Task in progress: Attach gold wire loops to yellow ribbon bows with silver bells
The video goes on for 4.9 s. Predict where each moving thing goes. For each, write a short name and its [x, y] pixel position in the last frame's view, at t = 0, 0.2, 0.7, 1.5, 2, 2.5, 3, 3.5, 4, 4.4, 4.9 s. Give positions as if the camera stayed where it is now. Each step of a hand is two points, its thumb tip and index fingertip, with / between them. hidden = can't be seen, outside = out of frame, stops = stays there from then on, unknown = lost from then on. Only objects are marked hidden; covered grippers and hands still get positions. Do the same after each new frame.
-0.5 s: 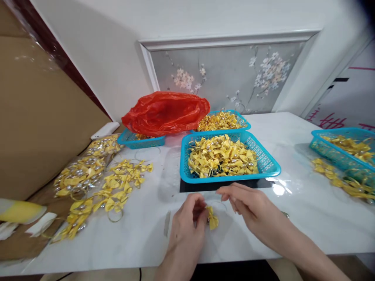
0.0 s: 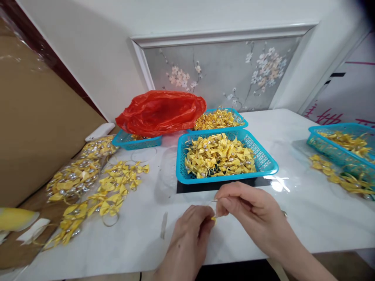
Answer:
yellow ribbon bow with silver bell and gold loop: [213, 218] [210, 220] [215, 224] [215, 226] [204, 227] [210, 223] [206, 222] [205, 220] [205, 218] [203, 219] [203, 215]
left hand: [208, 218]/[216, 221] [207, 211]/[211, 224] [215, 210]/[214, 233] [210, 223]/[212, 206] [198, 208]/[204, 224] [206, 223]/[205, 217] [200, 210]/[203, 212] [199, 207]/[199, 207] [197, 212]/[198, 205] [194, 206]/[196, 207] [198, 212]/[202, 211]
right hand: [221, 197]/[219, 207] [217, 203]/[208, 210] [189, 273]/outside [230, 177]/[231, 188] [211, 222]/[210, 236] [219, 215]/[212, 225] [218, 215]/[208, 223] [215, 212]/[207, 222] [215, 214]/[203, 212] [216, 214]/[203, 215] [208, 207]/[201, 206]

